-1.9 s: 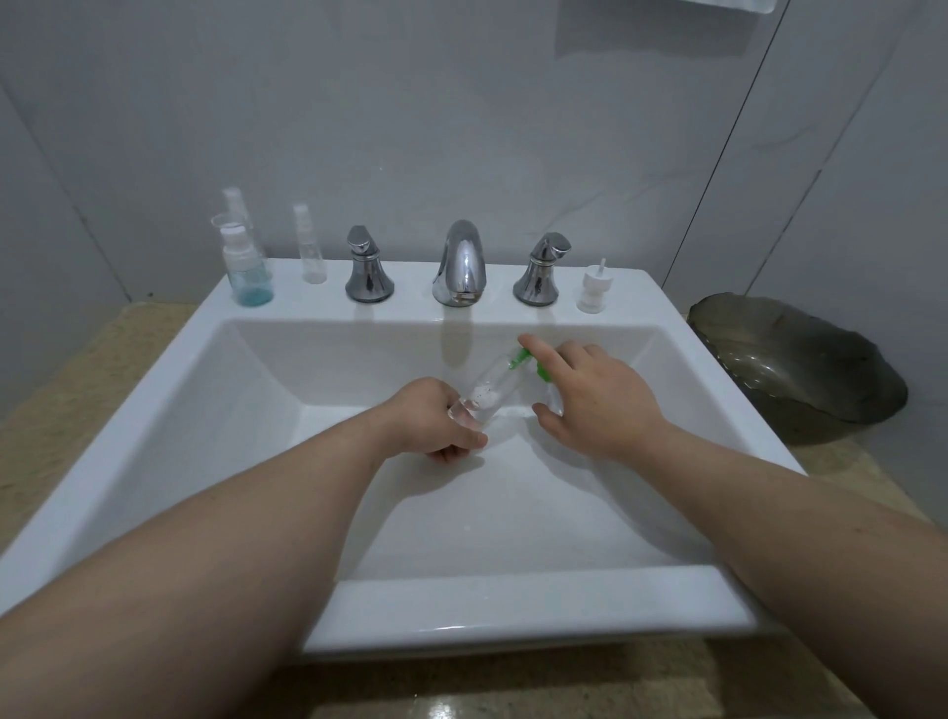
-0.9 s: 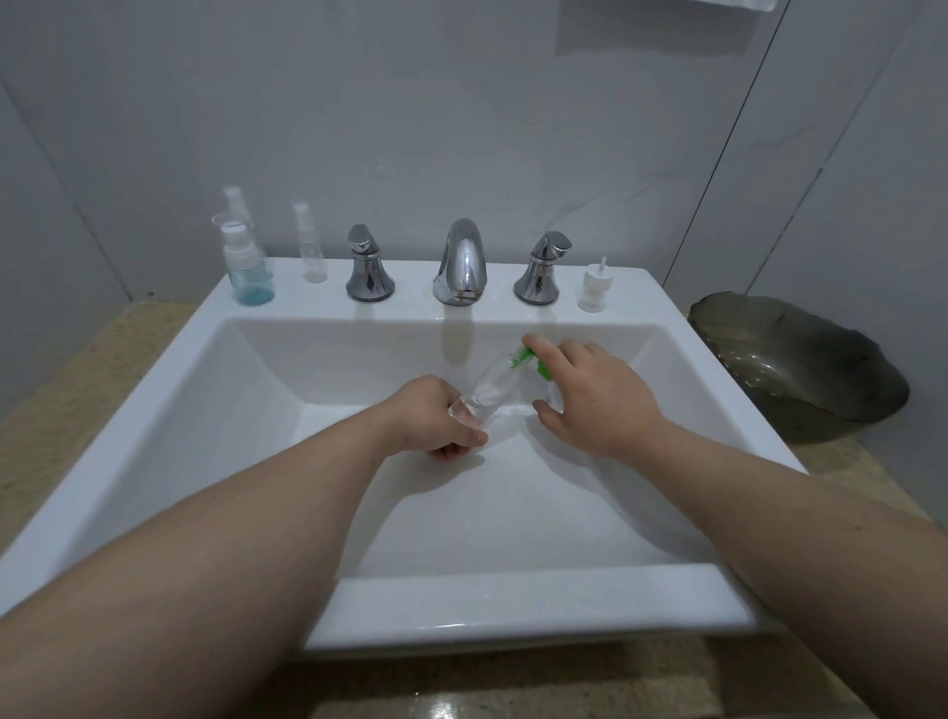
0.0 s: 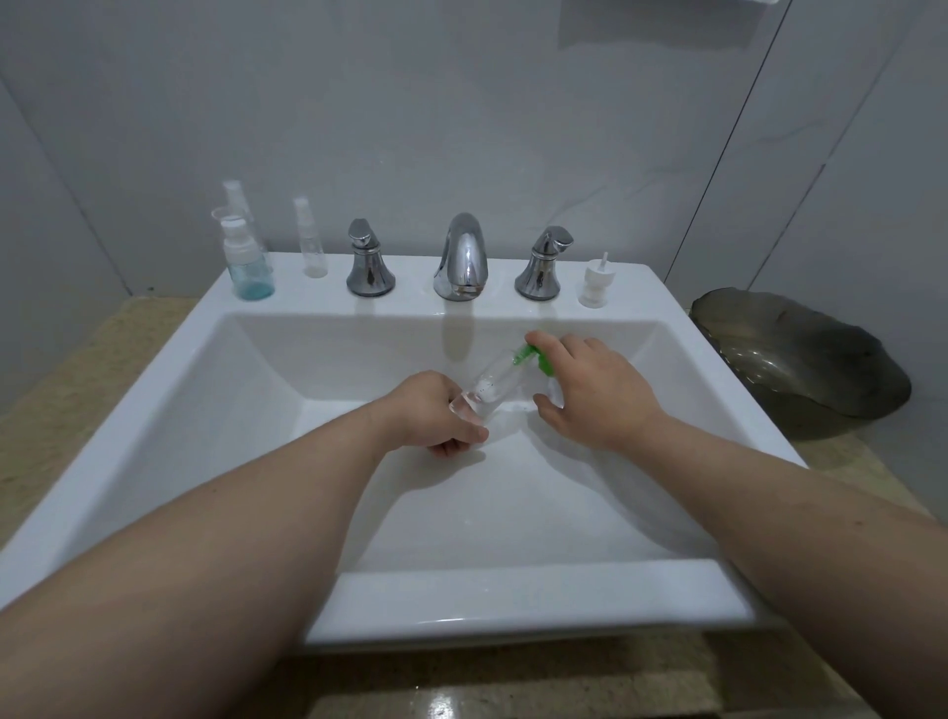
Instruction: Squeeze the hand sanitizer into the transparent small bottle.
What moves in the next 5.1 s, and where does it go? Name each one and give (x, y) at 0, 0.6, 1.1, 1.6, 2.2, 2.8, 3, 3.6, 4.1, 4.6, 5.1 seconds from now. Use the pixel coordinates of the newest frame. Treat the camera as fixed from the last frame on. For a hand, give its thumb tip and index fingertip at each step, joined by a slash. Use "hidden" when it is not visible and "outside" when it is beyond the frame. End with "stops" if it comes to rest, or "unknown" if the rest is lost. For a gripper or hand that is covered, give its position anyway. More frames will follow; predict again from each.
right hand: (540, 398)/(535, 339) (537, 403)/(529, 322) (542, 406)/(541, 334) (540, 402)/(525, 329) (537, 398)/(529, 329) (538, 327)/(562, 383) (534, 320)/(571, 378) (535, 324)/(567, 378) (537, 326)/(572, 379) (535, 322)/(569, 382) (534, 323)/(565, 381)

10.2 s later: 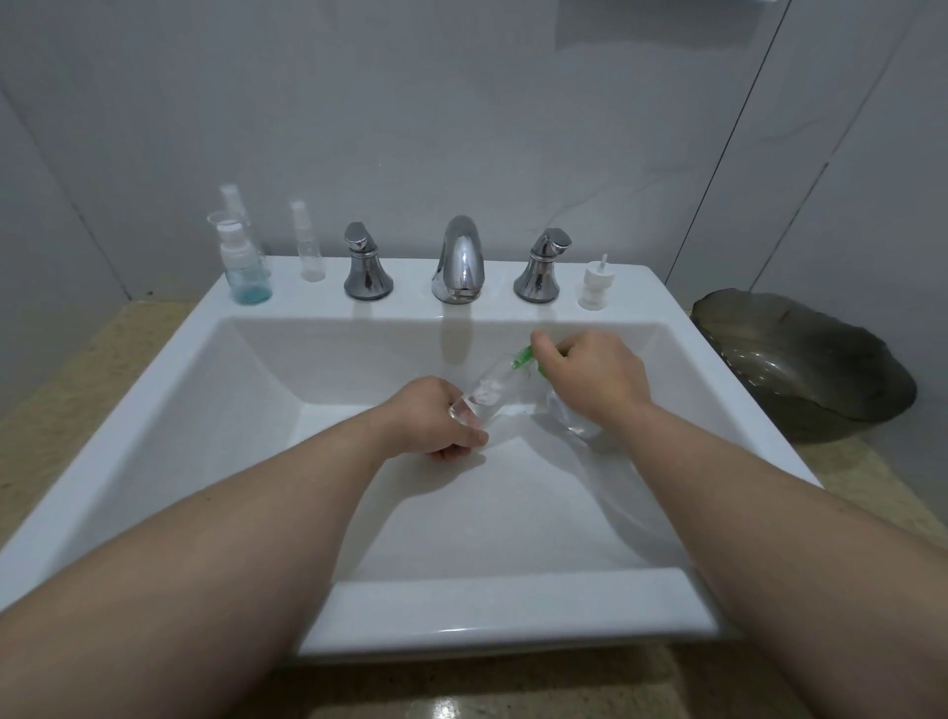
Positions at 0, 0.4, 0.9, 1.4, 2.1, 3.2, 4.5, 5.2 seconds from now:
left hand: (481, 439)/(469, 433) (481, 437)/(468, 434) (481, 437)/(468, 433) (480, 438)/(469, 434) (481, 436)/(468, 430) (481, 438)/(470, 430) (480, 440)/(470, 434) (479, 411)/(461, 404)
right hand: (539, 332)/(567, 382) (534, 326)/(569, 387) (534, 326)/(564, 384) (543, 336)/(573, 384) (534, 325)/(564, 385) (533, 325)/(570, 387) (538, 332)/(572, 385) (534, 420)/(541, 325)

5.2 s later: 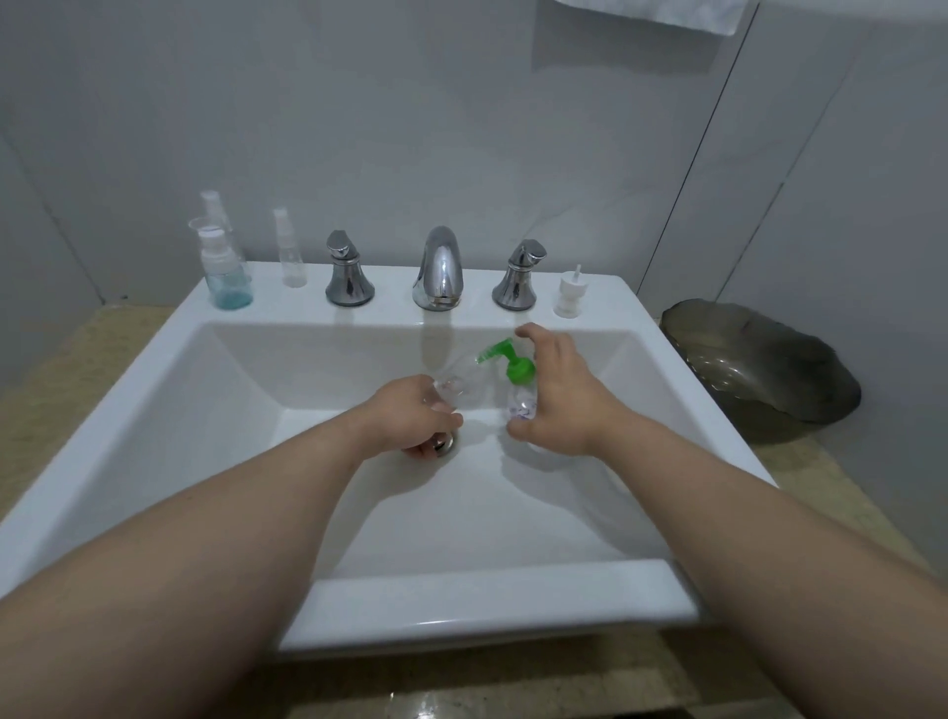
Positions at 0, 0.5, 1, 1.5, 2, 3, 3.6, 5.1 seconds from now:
small transparent bottle: (461, 379) (437, 384) (446, 381) stops
clear hand sanitizer bottle with green pump: (530, 397) (504, 396) (511, 398) stops
left hand: (458, 415)/(441, 408) (442, 436)/(427, 438) (447, 433)/(435, 421) (447, 434)/(431, 429) (448, 430)/(432, 418) stops
right hand: (511, 424)/(518, 332) (476, 412)/(469, 323) (485, 398)/(482, 331) (486, 400)/(484, 346) (482, 395)/(474, 324) (488, 395)/(484, 335) stops

